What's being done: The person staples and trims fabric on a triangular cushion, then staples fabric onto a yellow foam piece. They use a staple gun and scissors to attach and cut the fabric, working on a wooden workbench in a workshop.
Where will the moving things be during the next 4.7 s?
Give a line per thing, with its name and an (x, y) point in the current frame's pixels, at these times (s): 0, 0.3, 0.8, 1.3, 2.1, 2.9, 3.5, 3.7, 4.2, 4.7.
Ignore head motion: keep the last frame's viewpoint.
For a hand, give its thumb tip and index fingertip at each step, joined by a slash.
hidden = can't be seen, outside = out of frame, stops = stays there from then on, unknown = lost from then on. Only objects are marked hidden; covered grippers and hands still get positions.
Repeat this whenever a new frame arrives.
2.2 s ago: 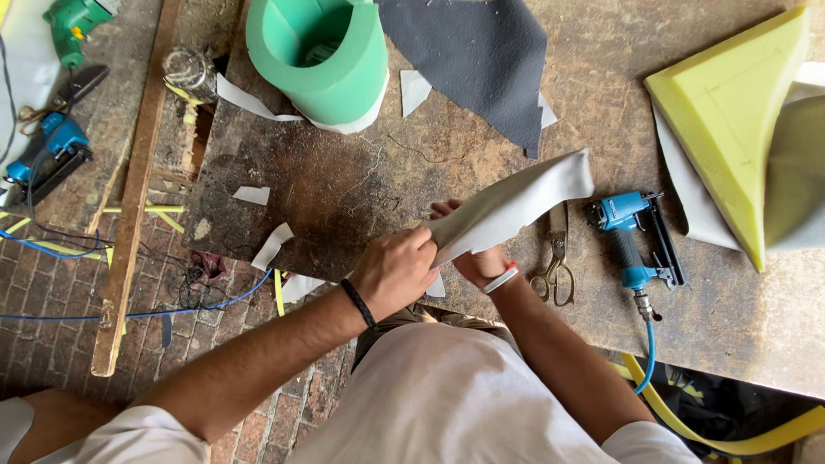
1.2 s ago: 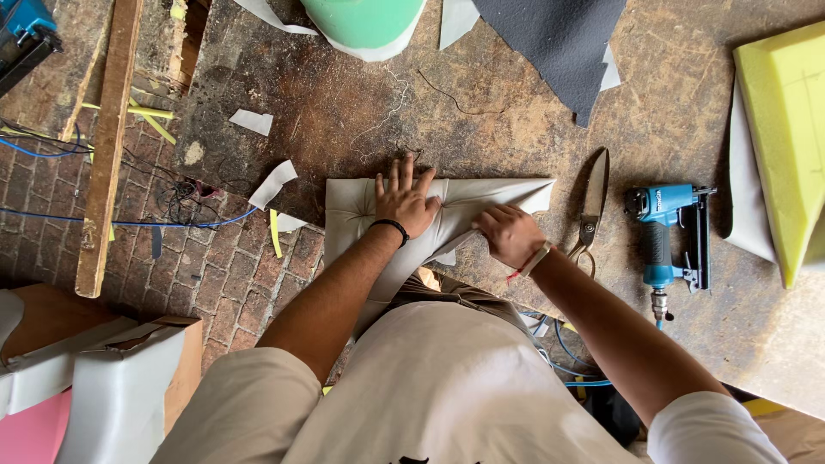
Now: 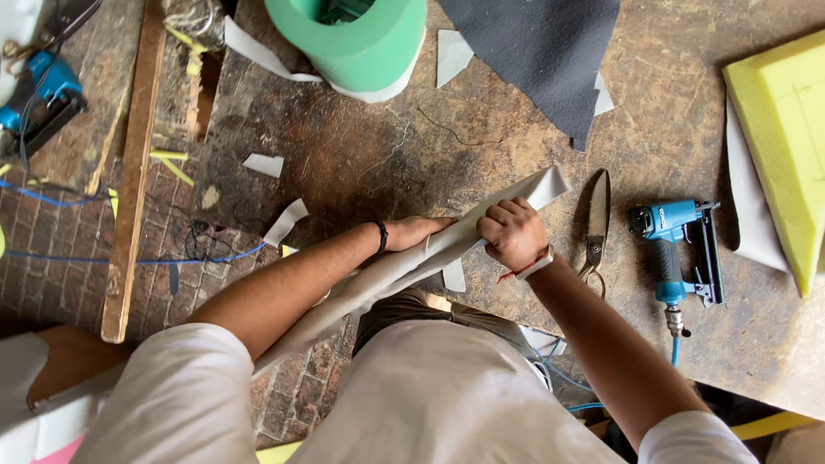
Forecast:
triangular grey tufted cushion: (400, 268) (389, 264) (376, 253) (374, 245) (370, 246) (376, 214) (362, 206) (358, 211) (354, 209) (378, 237)
blue pneumatic staple gun: (674, 247) (674, 247) (674, 247) (676, 245) (485, 245) (635, 278) (672, 288) stops
large brass-handled scissors: (594, 245) (594, 245) (594, 245) (594, 245) (594, 245) (594, 245) (594, 245) (594, 245) (591, 252) (553, 281)
left hand: (448, 223)/(457, 222) (473, 217)/(476, 196) (460, 223)/(477, 187) (451, 221)/(481, 180) (430, 243)/(475, 181) (444, 179)/(449, 178) (502, 206)/(495, 201) (498, 216)/(496, 214) (505, 230)/(503, 212) (522, 212)/(513, 210)
right hand: (486, 236)/(486, 229) (481, 232)/(482, 221) (472, 235)/(471, 223) (637, 272)/(686, 245) (474, 268)/(477, 280) (600, 294)/(646, 285) (538, 241)/(545, 234) (526, 220)/(511, 222) (562, 286)/(590, 271) (513, 291)/(505, 298)

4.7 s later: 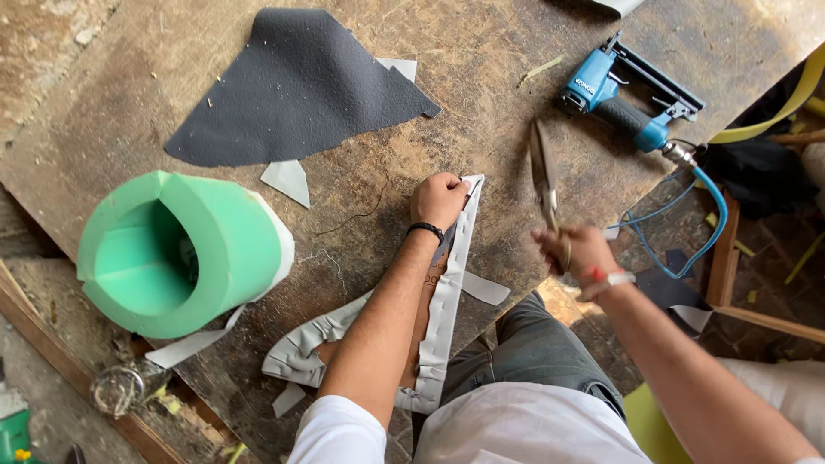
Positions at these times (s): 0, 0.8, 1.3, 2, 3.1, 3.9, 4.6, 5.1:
triangular grey tufted cushion: (412, 329) (390, 331) (362, 338) (388, 341) (372, 340) (371, 348) (382, 346) (372, 342)
large brass-handled scissors: (548, 200) (466, 269) (581, 281) (574, 250) (510, 146) stops
small dark fabric scrap: hidden hidden hidden (479, 244) (330, 251) stops
left hand: (466, 184)/(460, 190) (464, 187)/(458, 193) (480, 206)/(476, 213) (483, 252)/(477, 256) (489, 236)/(492, 230) (512, 245)/(499, 247) (492, 240)/(498, 238) (501, 236)/(507, 239)
right hand: (537, 236)/(539, 245) (443, 284)/(440, 310) (611, 288)/(625, 323) (598, 251)/(625, 261) (520, 218)/(508, 227) (514, 230)/(509, 233) (519, 234)/(511, 235) (520, 234)/(514, 223)

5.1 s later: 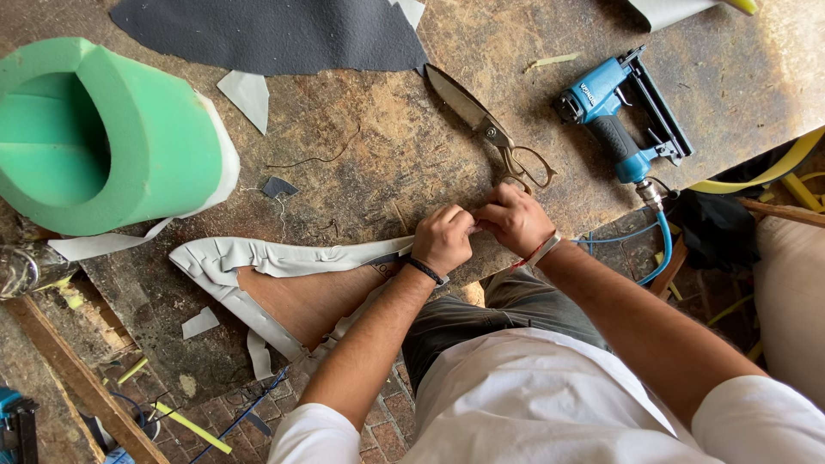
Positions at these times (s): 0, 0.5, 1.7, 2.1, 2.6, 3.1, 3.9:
triangular grey tufted cushion: (303, 290) (305, 292) (308, 286) (312, 284) (313, 282) stops
blue pneumatic staple gun: (621, 116) (618, 108) (513, 254) (508, 253) (497, 258) (478, 267) (455, 288)
left hand: (462, 222)/(466, 226) (472, 232)/(466, 238) (476, 235)/(474, 236) (481, 233)/(477, 233) (449, 246)/(447, 228) (454, 248)/(448, 248) (431, 269)/(435, 259)
right hand: (480, 225)/(478, 212) (572, 169)/(613, 123) (514, 259)/(521, 269) (507, 254)/(516, 261) (500, 255)/(505, 257) (491, 259)/(498, 264) (474, 267)/(488, 266)

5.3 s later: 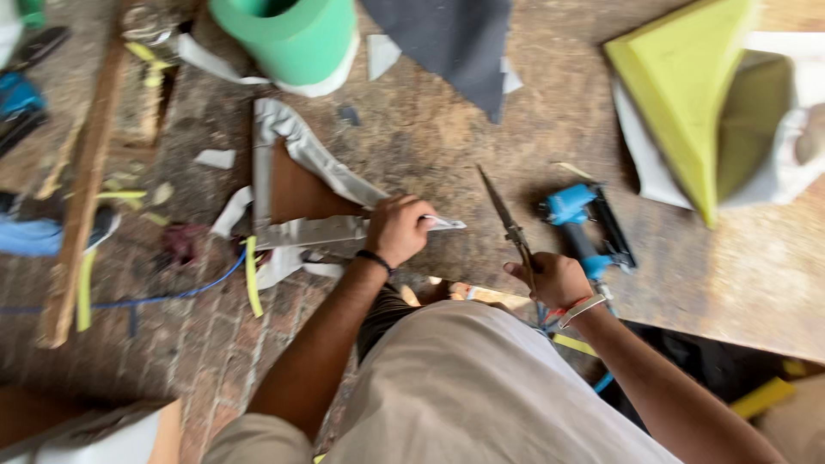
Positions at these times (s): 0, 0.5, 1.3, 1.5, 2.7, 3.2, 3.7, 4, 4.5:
triangular grey tufted cushion: (309, 193) (314, 186) (315, 185) (315, 184) (313, 186) (316, 190) (305, 187) (301, 187) (298, 180)
large brass-handled scissors: (514, 235) (499, 226) (494, 224) (495, 223) (462, 233) (450, 229) (385, 195) (382, 186) (390, 184)
long grey fabric strip: hidden hidden hidden hidden hidden (441, 214) (428, 206) (421, 198) (409, 201)
left hand: (433, 217)/(430, 216) (436, 208)/(431, 212) (437, 207)/(439, 211) (439, 208)/(440, 210) (439, 210)/(442, 215) (443, 199)/(445, 204) (445, 202)/(444, 201) (446, 194)/(443, 193) (444, 202)/(442, 197)
right hand: (506, 270)/(526, 281) (528, 246)/(543, 222) (525, 239)/(534, 215) (526, 242)/(540, 217) (478, 253)/(497, 244) (453, 250)/(475, 241) (439, 234)/(456, 226) (429, 213)/(429, 199) (419, 208)/(424, 198)

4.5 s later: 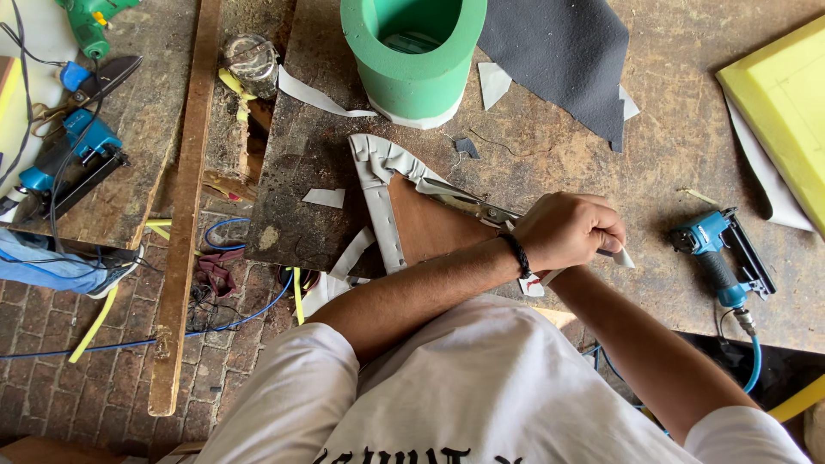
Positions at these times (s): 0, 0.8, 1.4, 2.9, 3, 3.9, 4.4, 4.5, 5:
triangular grey tufted cushion: (425, 226) (425, 226) (425, 226) (449, 236) (448, 237) (460, 232) (455, 233) (455, 233) (449, 249)
large brass-handled scissors: (487, 211) (465, 194) (553, 171) (558, 165) stops
long grey fabric strip: (614, 253) (614, 239) (289, 105) (288, 131) stops
left hand: (618, 244)/(615, 240) (621, 231)/(620, 225) (319, 181)/(271, 161) (367, 294)/(345, 291) (392, 288)/(362, 284) (401, 273)/(372, 267) (397, 275)/(369, 266) (418, 262)/(394, 251) (419, 247)/(417, 247)
right hand: (516, 235)/(518, 224) (513, 217)/(524, 212) (552, 209)/(584, 222) (491, 255)/(474, 230) (494, 258)/(473, 236) (504, 250)/(496, 224) (500, 254)/(494, 228) (496, 246)/(493, 227) (432, 230)/(431, 228)

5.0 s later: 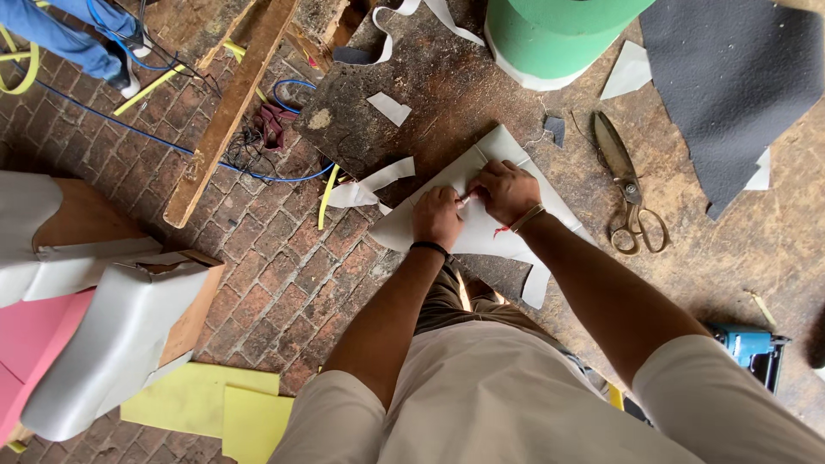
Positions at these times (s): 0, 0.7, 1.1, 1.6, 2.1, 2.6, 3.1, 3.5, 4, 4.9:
triangular grey tufted cushion: (480, 219) (505, 204) (715, 103) (577, 202) (536, 212) (497, 188) (621, 104) outside outside outside
left hand: (454, 201)/(452, 200) (396, 188)/(373, 176) (563, 168)/(538, 123) (495, 182)/(480, 188) (464, 177)/(443, 184) (419, 132)/(407, 138) (376, 48)/(371, 32) (430, 92)/(441, 88) (417, 117)/(427, 113) (434, 132)/(441, 133)
right hand: (475, 192)/(475, 190) (543, 209)/(564, 184) (644, 192)/(633, 161) (663, 285)/(646, 271) (600, 236)/(586, 227) (534, 231)/(513, 214) (668, 163)/(653, 144) (791, 14)/outside (674, 27)/(687, 15) (656, 51)/(676, 44)

